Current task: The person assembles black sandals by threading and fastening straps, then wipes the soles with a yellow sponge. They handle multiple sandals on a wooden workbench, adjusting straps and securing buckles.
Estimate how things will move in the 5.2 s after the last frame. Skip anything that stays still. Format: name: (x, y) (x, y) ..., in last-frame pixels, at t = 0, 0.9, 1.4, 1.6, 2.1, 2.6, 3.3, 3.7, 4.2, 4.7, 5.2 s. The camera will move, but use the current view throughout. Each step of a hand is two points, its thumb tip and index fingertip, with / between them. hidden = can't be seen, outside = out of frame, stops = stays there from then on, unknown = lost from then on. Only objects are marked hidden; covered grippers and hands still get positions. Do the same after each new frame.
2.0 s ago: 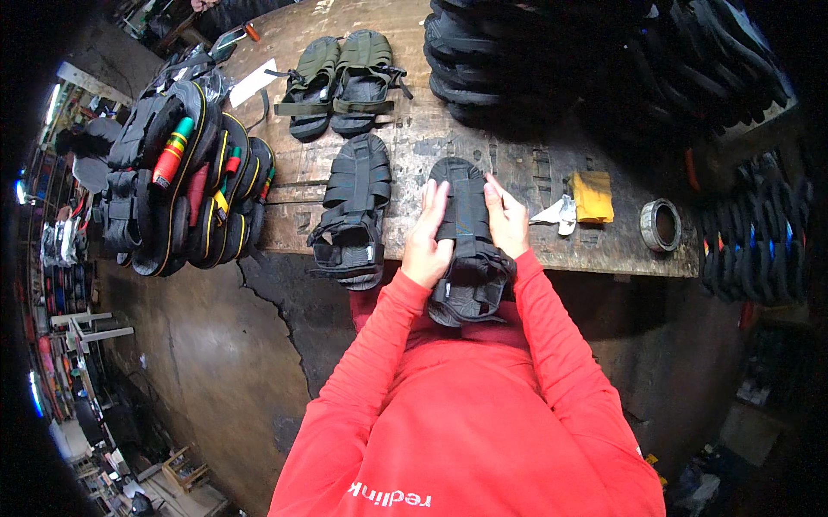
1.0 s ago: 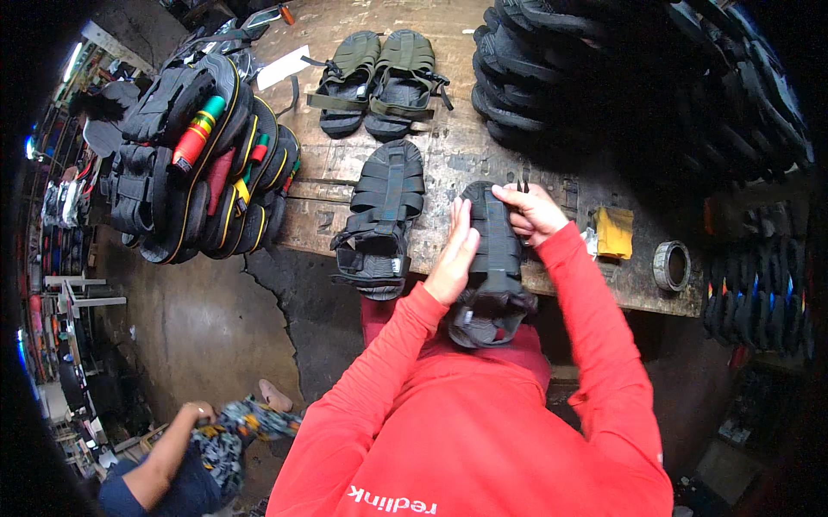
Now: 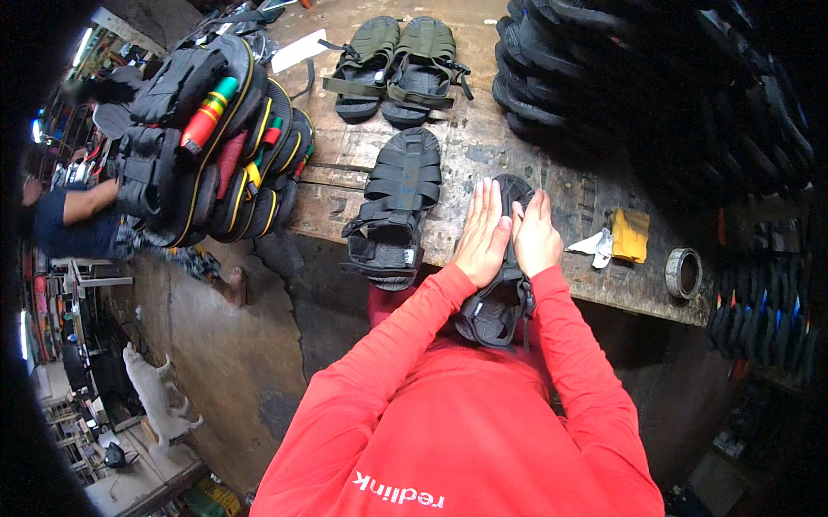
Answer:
black strappy sandal (right foot): (502, 261) (519, 226) stops
black strappy sandal (left foot): (399, 208) (411, 218) (433, 295) (433, 296) (434, 294) (433, 295) (415, 296) (416, 317) stops
small metal thread snips: hidden (580, 228) (468, 255) (455, 248) (447, 244) (452, 273) (457, 311) (502, 292) (437, 255) (441, 249) (442, 240)
left hand: (510, 218)/(491, 181) (401, 278)/(394, 253) (427, 365)/(428, 341) (428, 365)/(430, 343) (430, 363)/(432, 344) (426, 361)/(426, 338) (389, 275)/(400, 270) (393, 286)/(406, 282) (401, 287)/(413, 285) stops
right hand: (515, 207)/(538, 192) (567, 236)/(575, 203) (477, 270)/(480, 252) (466, 258)/(465, 241) (460, 256)/(458, 247) (468, 257)/(469, 240) (458, 327)/(459, 308) (498, 304)/(505, 287) (453, 261)/(449, 245) (459, 258)/(453, 241) (456, 250)/(449, 231)

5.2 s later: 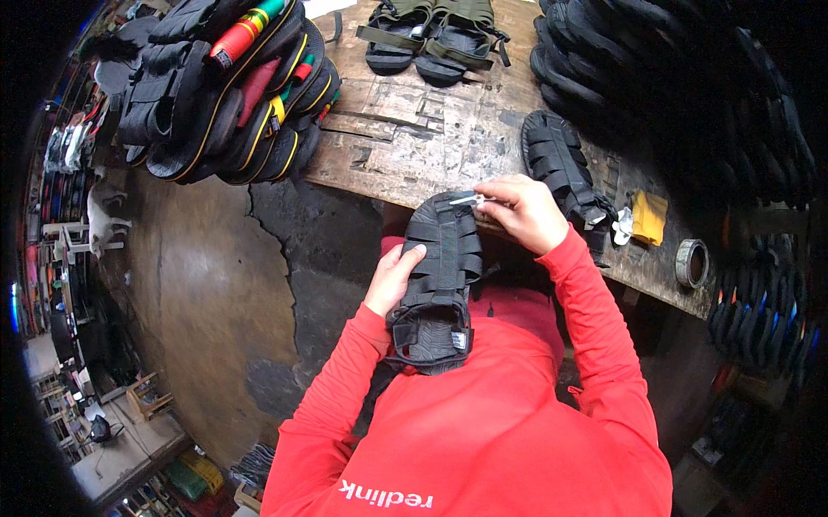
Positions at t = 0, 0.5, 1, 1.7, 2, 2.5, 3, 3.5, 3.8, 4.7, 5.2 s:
black strappy sandal (right foot): (564, 178) (564, 178) (564, 178) (564, 178) (564, 178) (564, 178) (564, 178) (564, 178) (564, 178) (556, 195) (555, 195)
black strappy sandal (left foot): (437, 279) (438, 278) (437, 280) (437, 280) (436, 280) (435, 282) (435, 283) (435, 283) (475, 180) stops
small metal thread snips: (471, 199) (472, 195) (468, 203) (465, 205) (478, 194) (471, 219) (452, 222) (530, 223) (571, 224) hidden hidden
left hand: (419, 247)/(429, 247) (417, 248)/(428, 244) (417, 248)/(428, 245) (417, 248)/(427, 246) (414, 243)/(409, 231) (435, 221)/(432, 214) (431, 219)/(425, 215) (423, 214)/(419, 213) (348, 246)/(367, 250) (360, 223)/(367, 210) (388, 238)/(394, 224)
right hand: (484, 211)/(479, 191) (481, 209)/(477, 190) (482, 211)/(477, 190) (478, 215)/(471, 198) (490, 206)/(487, 190) (476, 229)/(473, 212) (462, 237)/(461, 219) (453, 231)/(454, 226) (563, 237)/(571, 217) (564, 234)/(569, 207) (563, 230)/(566, 201)

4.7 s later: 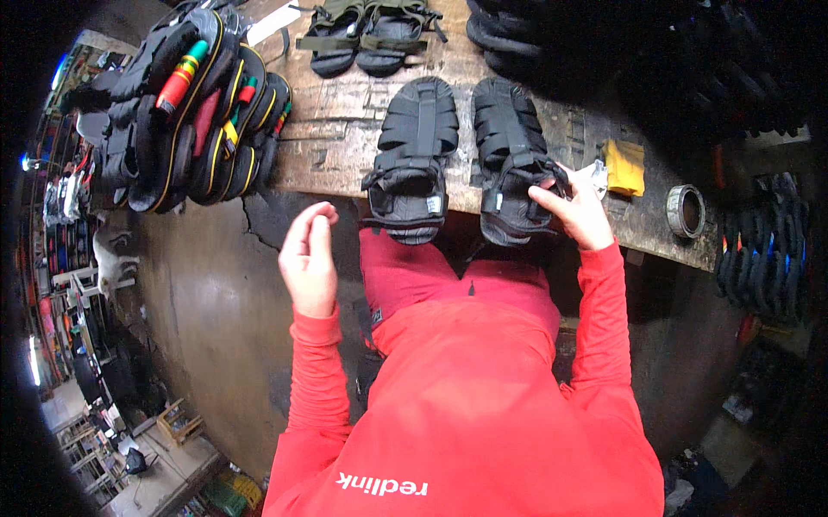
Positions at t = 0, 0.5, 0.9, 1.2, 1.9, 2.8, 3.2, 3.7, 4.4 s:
black strappy sandal (right foot): (512, 159) (511, 159) (512, 159) (514, 159) (523, 148) (482, 161) (386, 206) (364, 246) (504, 174)
black strappy sandal (left foot): (414, 159) (414, 159) (414, 159) (414, 159) (431, 153) (410, 149) (310, 191) (294, 240) (451, 133)
small metal thread snips: hidden hidden hidden hidden hidden (525, 203) (579, 215) (583, 210) hidden
left hand: (319, 220)/(325, 207) (341, 229)/(345, 215) (356, 228)/(349, 212) (392, 152)/(370, 142) (486, 158)/(449, 124) (440, 200)/(432, 190) (302, 226)/(319, 194) (328, 276)/(306, 243) (442, 202)/(438, 189)
right hand: (531, 198)/(536, 170) (531, 194)/(531, 164) (546, 194)/(538, 180) (549, 193)/(555, 149) (545, 190)/(545, 151) (532, 224)/(528, 197) (559, 212)/(550, 195) (564, 208)/(551, 196) (601, 155)/(629, 142)

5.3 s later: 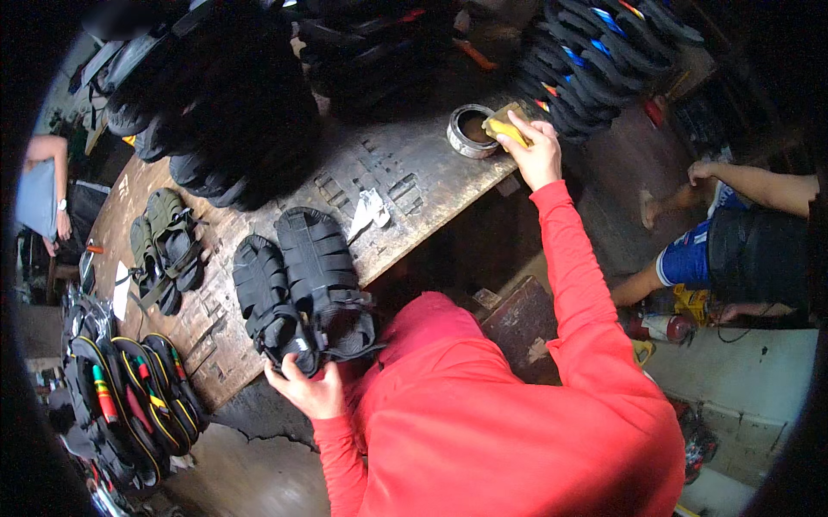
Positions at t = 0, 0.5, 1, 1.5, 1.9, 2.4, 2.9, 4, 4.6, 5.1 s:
black strappy sandal (right foot): (323, 282) (323, 282) (323, 282) (323, 282) (323, 282) (323, 282) (323, 282) (329, 263) (307, 262) (287, 320)
black strappy sandal (left foot): (272, 302) (272, 291) (239, 289) (272, 338) (277, 344) (273, 346) (275, 350) (223, 315) stops
yellow sponge: (507, 125) (497, 120) (462, 140) (279, 379) (256, 325) (261, 280) (270, 238) (516, 119) (473, 150) (297, 334)
left hand: (316, 360)/(284, 349) (313, 358)/(289, 353) (269, 345)/(251, 314) (258, 402)/(270, 368) (268, 404)/(281, 371) (255, 408)/(278, 369) (252, 414)/(272, 373) (389, 322)/(337, 287) (334, 303)/(285, 275) (268, 365)/(283, 334)
right hand: (501, 139)/(508, 114) (492, 138)/(489, 121) (461, 150)/(465, 123) (312, 367)/(253, 362) (293, 344)/(249, 325) (290, 302)/(254, 274) (294, 259)/(266, 232) (514, 137)/(519, 109) (471, 160)/(478, 126) (322, 328)/(277, 321)

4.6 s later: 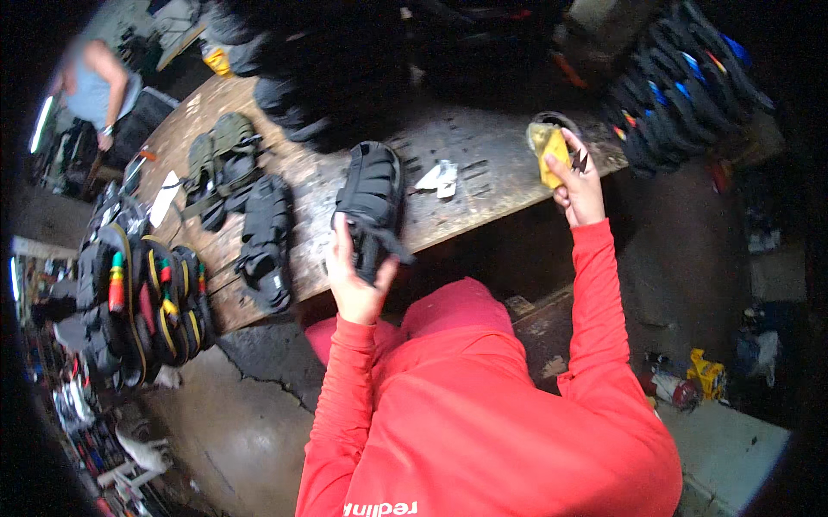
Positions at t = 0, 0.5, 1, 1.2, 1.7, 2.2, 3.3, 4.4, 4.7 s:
black strappy sandal (right foot): (369, 211) (329, 262) (325, 269) (328, 266) (337, 266) (334, 273) (319, 267) (328, 233) (324, 245)
yellow sponge: (550, 153) (344, 273) (513, 139) (583, 127) (566, 131) (584, 128) (356, 302) (346, 305) (391, 172)
left hand: (382, 258)/(342, 219) (297, 300)/(322, 275) (279, 328)/(299, 296) (285, 323)/(307, 294) (293, 317)/(316, 288) (291, 322)/(314, 291) (280, 323)/(303, 299) (293, 271)/(311, 247) (306, 284)/(312, 250)
right hand: (546, 161)/(559, 133) (365, 277)/(324, 256) (512, 169)/(510, 136) (576, 141)/(582, 118) (568, 145)/(576, 116) (578, 143)/(584, 118) (378, 318)/(350, 306) (364, 317)/(326, 299) (407, 203)/(392, 167)

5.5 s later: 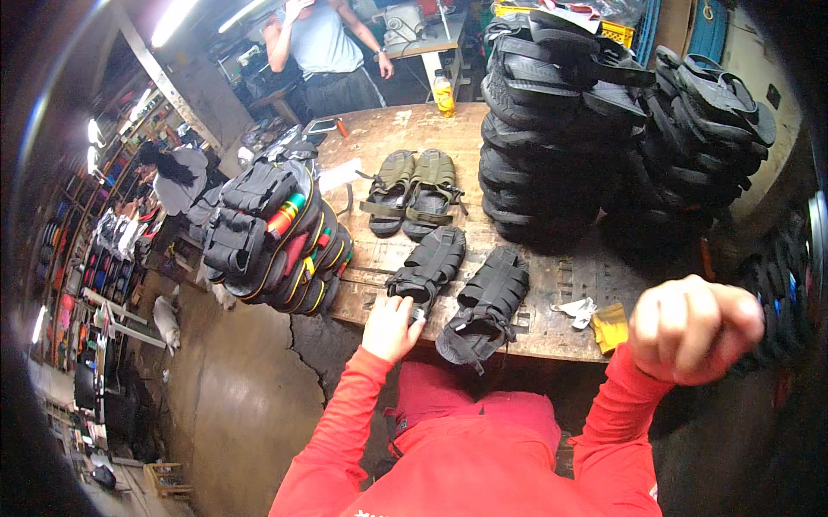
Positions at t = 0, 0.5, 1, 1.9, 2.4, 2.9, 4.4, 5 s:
black strappy sandal (right foot): (486, 305) (488, 307) (468, 314) (398, 192) (414, 202) stops
black strappy sandal (left foot): (426, 270) (439, 283) (430, 279) (405, 160) (415, 169) stops
small metal thread snips: hidden hidden hidden (550, 315) (550, 315) (556, 315) (547, 305) (616, 341)
left hand: (426, 325)/(416, 300) (456, 322)/(441, 314) (422, 328)/(421, 315) (343, 166)/(359, 159) (377, 178)/(375, 167) (376, 176)/(388, 158) (252, 192)/(232, 193) (229, 169)/(215, 180)

